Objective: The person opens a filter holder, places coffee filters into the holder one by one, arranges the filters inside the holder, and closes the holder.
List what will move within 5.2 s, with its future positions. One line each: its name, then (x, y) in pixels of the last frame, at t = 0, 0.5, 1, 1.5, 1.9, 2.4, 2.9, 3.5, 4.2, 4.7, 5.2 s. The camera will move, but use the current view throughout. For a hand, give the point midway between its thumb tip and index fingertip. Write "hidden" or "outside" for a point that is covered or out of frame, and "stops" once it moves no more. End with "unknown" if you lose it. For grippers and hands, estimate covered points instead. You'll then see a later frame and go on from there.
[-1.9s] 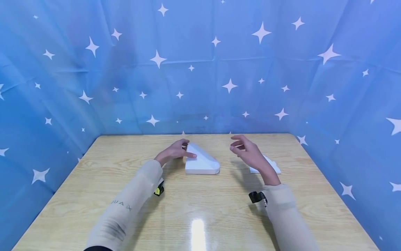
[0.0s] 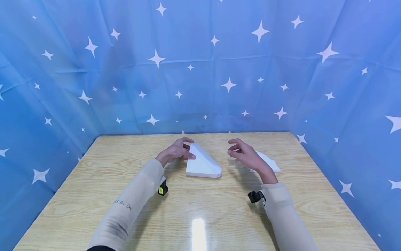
left hand: (200, 149) (200, 148) (201, 149) (202, 148) (202, 149) (202, 153) (203, 158) (204, 161) (203, 165) (202, 167) (204, 169)
right hand: (233, 147) (233, 147) (232, 147) (232, 147) (232, 147) (230, 147) (223, 147) (213, 147) (202, 153) (198, 156) (198, 157)

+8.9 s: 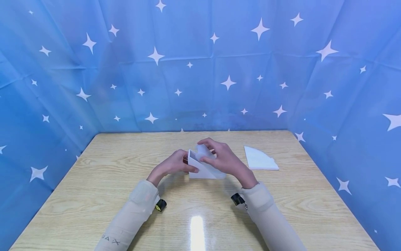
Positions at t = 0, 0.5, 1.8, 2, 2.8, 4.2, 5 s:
right hand: (204, 152) (205, 151) (212, 150) (214, 149) (223, 149) (240, 151) (247, 155)

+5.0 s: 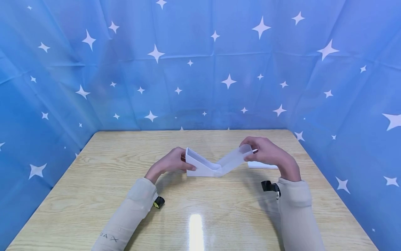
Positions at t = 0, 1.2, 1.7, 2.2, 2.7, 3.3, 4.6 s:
white paper coffee filter: (259, 165) (259, 165) (257, 158) (256, 157) (256, 155) (259, 151) (253, 134)
right hand: (247, 154) (266, 149) (272, 156) (272, 158) (272, 160) (277, 152) (273, 135)

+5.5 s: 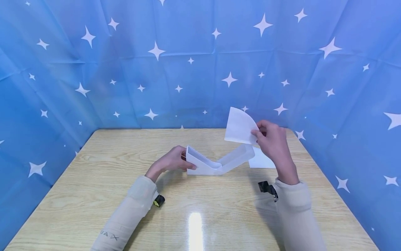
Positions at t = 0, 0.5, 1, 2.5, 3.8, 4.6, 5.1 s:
white paper coffee filter: (241, 128) (231, 131) (219, 136) (203, 151) (201, 154) stops
right hand: (258, 130) (248, 133) (236, 137) (219, 151) (217, 158) (215, 160) (213, 161)

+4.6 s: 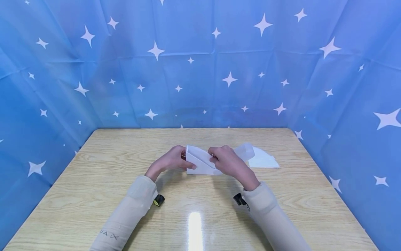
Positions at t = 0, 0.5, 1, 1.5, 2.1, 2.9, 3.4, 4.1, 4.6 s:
right hand: (215, 160) (213, 161) (212, 162) (213, 162) (213, 163) (212, 162) (216, 157) (230, 142) (246, 133)

